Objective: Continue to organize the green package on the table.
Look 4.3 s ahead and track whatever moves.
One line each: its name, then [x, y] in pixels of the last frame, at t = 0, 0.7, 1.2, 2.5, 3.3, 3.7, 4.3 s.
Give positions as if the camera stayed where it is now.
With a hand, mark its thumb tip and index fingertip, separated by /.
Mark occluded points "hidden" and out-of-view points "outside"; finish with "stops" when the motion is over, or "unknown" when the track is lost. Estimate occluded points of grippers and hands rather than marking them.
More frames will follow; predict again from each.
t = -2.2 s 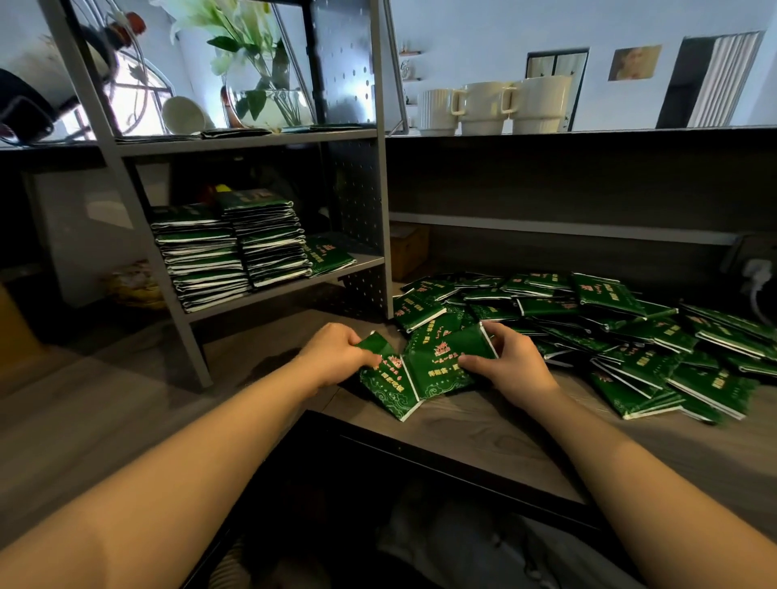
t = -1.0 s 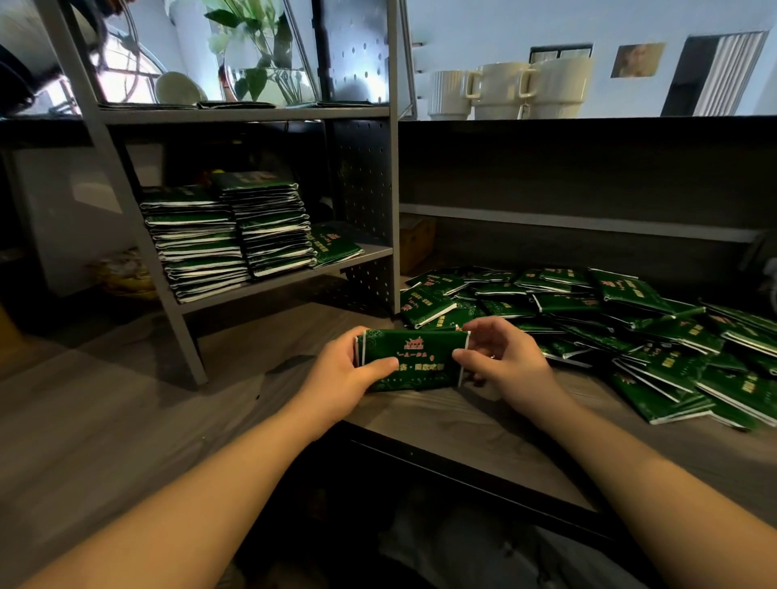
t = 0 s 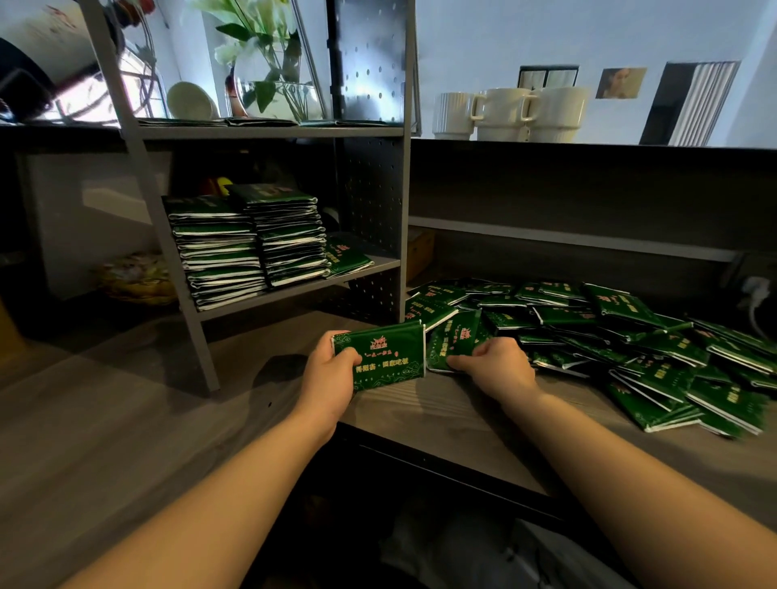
stack of green packets: [380, 356] [389, 361] [413, 362] [387, 354] [392, 362] [420, 370] [385, 354]
green packet: hidden hidden hidden [467, 325] [440, 373] hidden hidden
left hand: [350, 358]/[359, 347] [370, 351]/[383, 340] [394, 363]/[394, 352] [365, 353]/[367, 341] [376, 358]/[391, 347] [400, 377]/[398, 351] [360, 352]/[360, 342]
right hand: [445, 356]/[469, 371] [489, 346]/[486, 332] [465, 355]/[469, 340] [483, 345]/[492, 341] [474, 369]/[476, 361] [455, 381]/[466, 350] [455, 341]/[458, 320]

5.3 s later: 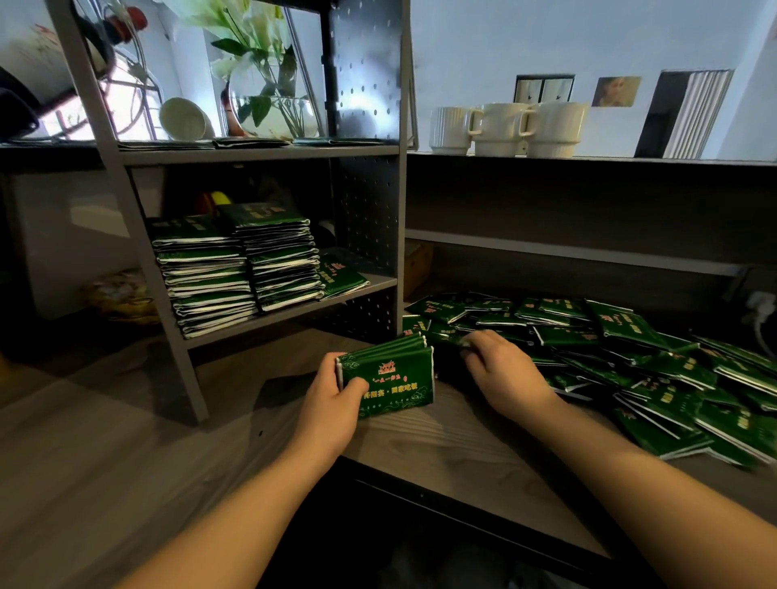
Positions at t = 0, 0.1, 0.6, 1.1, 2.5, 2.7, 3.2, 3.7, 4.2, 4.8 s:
stack of green packets: [386, 378] [391, 378] [425, 387] [454, 399] [414, 382] [416, 381] [416, 387] [444, 390] [473, 409] [560, 412]
green packet: [452, 341] [497, 342] [490, 392] hidden hidden hidden hidden hidden hidden hidden
green packet: hidden hidden hidden hidden [494, 367] [523, 340] [483, 370] hidden hidden hidden
left hand: [360, 379]/[362, 369] [367, 379]/[366, 371] [419, 380]/[427, 372] [430, 405]/[431, 374] [394, 372]/[384, 363] [397, 370]/[386, 360] [405, 375]/[399, 362] [430, 400]/[410, 364] [450, 399]/[441, 374] [534, 394]/[513, 367]
right hand: [473, 343]/[470, 344] [518, 337]/[508, 343] [522, 386]/[513, 385] [490, 407]/[504, 358] [520, 369]/[520, 365] [559, 352]/[557, 352] [510, 378]/[514, 381] [477, 398]/[497, 375] [498, 402]/[501, 376] [676, 365]/[675, 360]

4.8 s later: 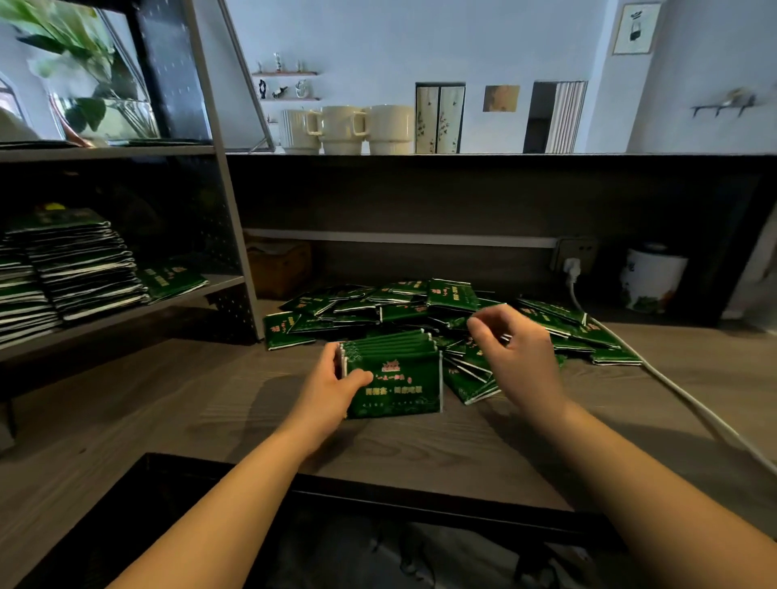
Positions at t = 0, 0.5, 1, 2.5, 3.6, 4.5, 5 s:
green packet: hidden [453, 314] [470, 349] hidden hidden hidden hidden
green packet: hidden hidden hidden [457, 319] [449, 324] [420, 387] hidden
left hand: [368, 364]/[349, 343] [371, 367]/[339, 335] [380, 375]/[370, 351] [378, 377]/[336, 338] [374, 381]/[357, 356] [370, 371]/[360, 347] [384, 407]/[379, 359]
right hand: [467, 320]/[471, 317] [455, 307]/[456, 293] [502, 350]/[486, 340] [471, 345]/[466, 325] [467, 334]/[468, 316] [450, 387]/[457, 378] [425, 423]/[451, 333]

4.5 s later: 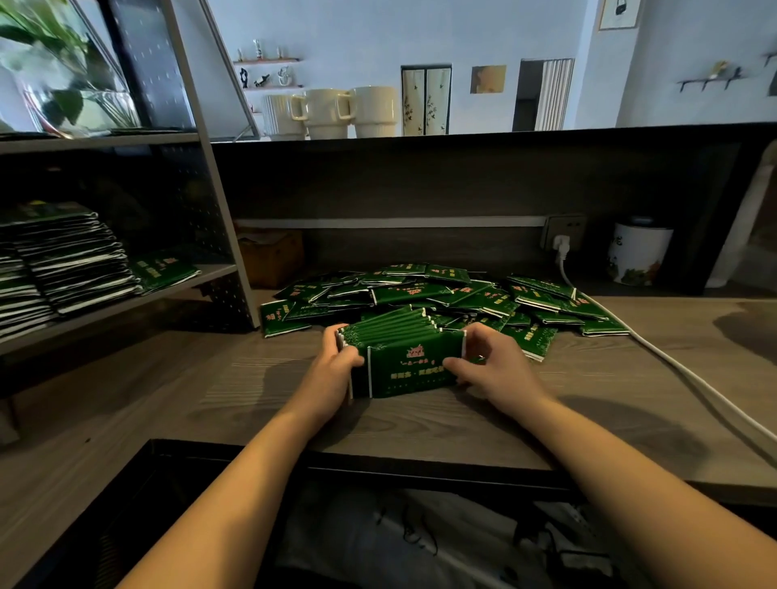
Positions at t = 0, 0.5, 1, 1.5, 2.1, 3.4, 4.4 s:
stack of green packets: [388, 349] [396, 366] [399, 368] [388, 356] [387, 358] [387, 353] [397, 365]
green packet: hidden hidden hidden [471, 340] [471, 342] [418, 364] hidden
left hand: [365, 350]/[355, 329] [380, 385]/[374, 340] [377, 379]/[371, 343] [378, 365]/[351, 335] [376, 365]/[353, 337] [390, 354]/[364, 326] [388, 383]/[365, 334]
right hand: [444, 363]/[451, 354] [421, 397]/[443, 311] [421, 381]/[424, 343] [473, 347]/[480, 328] [476, 344]/[476, 330] [434, 362]/[439, 356] [458, 331]/[468, 327]

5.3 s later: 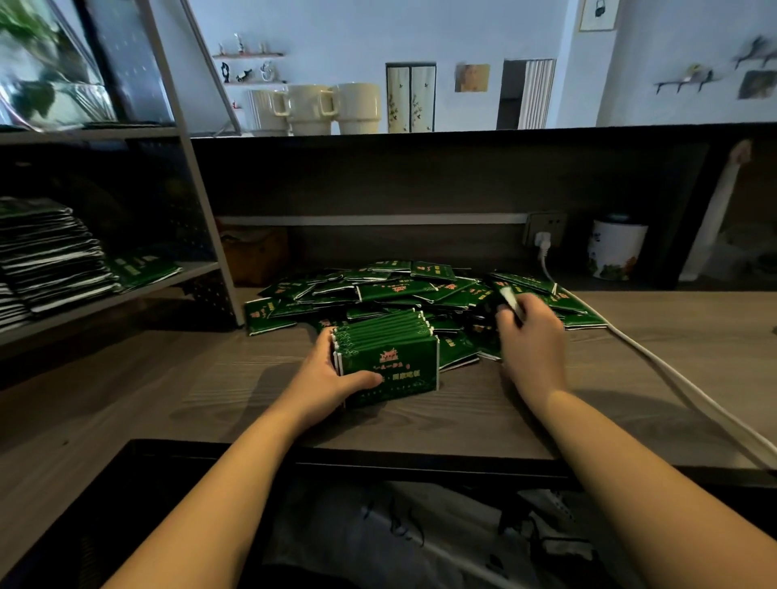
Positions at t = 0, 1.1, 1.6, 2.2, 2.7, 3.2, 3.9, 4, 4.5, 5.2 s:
stack of green packets: [386, 359] [383, 360] [370, 353] [366, 347] [362, 349] [362, 347] [374, 351] [364, 347] [385, 354] [391, 365]
green packet: hidden hidden [444, 355] [444, 355] [440, 359] [459, 318] [466, 329] [431, 348] hidden hidden
left hand: [383, 379]/[353, 329] [372, 383]/[349, 329] [357, 368]/[335, 325] [363, 362]/[315, 316] [359, 358]/[304, 315] [358, 363]/[318, 321] [376, 377]/[349, 329] [378, 368]/[347, 324] [385, 384]/[351, 327] [382, 388]/[363, 336]
right hand: [512, 307]/[509, 312] [420, 373]/[427, 327] [436, 340]/[447, 322] [439, 351]/[463, 337] [432, 366]/[430, 357] [487, 304]/[470, 307] [476, 322]/[466, 313] [450, 343]/[444, 331] [417, 369]/[435, 341] [430, 341]/[433, 322]

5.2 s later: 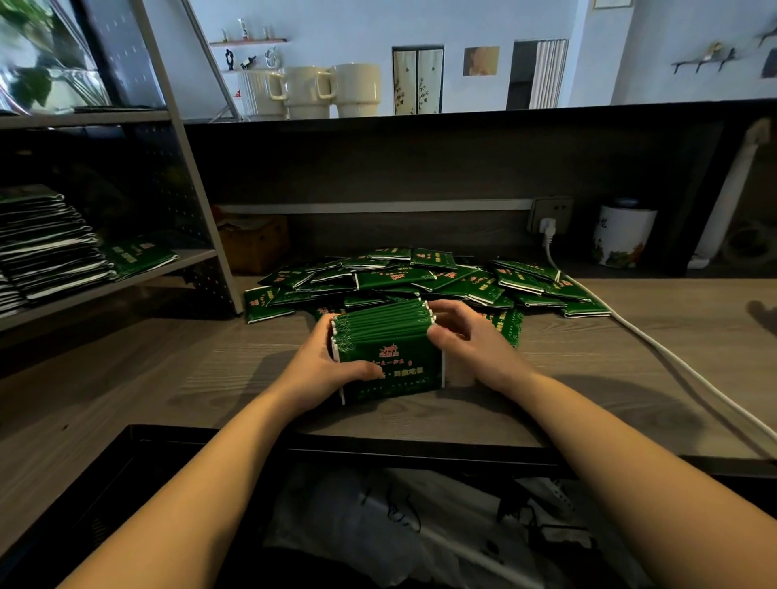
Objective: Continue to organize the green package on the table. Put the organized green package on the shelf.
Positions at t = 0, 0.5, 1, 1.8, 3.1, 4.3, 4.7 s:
stack of green packets: [387, 352] [411, 343] [408, 344] [415, 346] [429, 351] [359, 342] [359, 338]
green packet: [501, 327] [501, 327] [503, 325] [535, 309] hidden hidden hidden
left hand: [378, 376]/[359, 323] [417, 358]/[370, 311] [410, 360]/[363, 311] [426, 362]/[374, 309] [425, 385]/[393, 324] [361, 335]/[349, 297] [356, 319]/[338, 295]
right hand: [427, 329]/[431, 309] [487, 343]/[500, 321] [505, 314]/[507, 321] [540, 300]/[529, 292] [439, 398]/[446, 311] [350, 386]/[373, 311] [347, 359]/[362, 312]

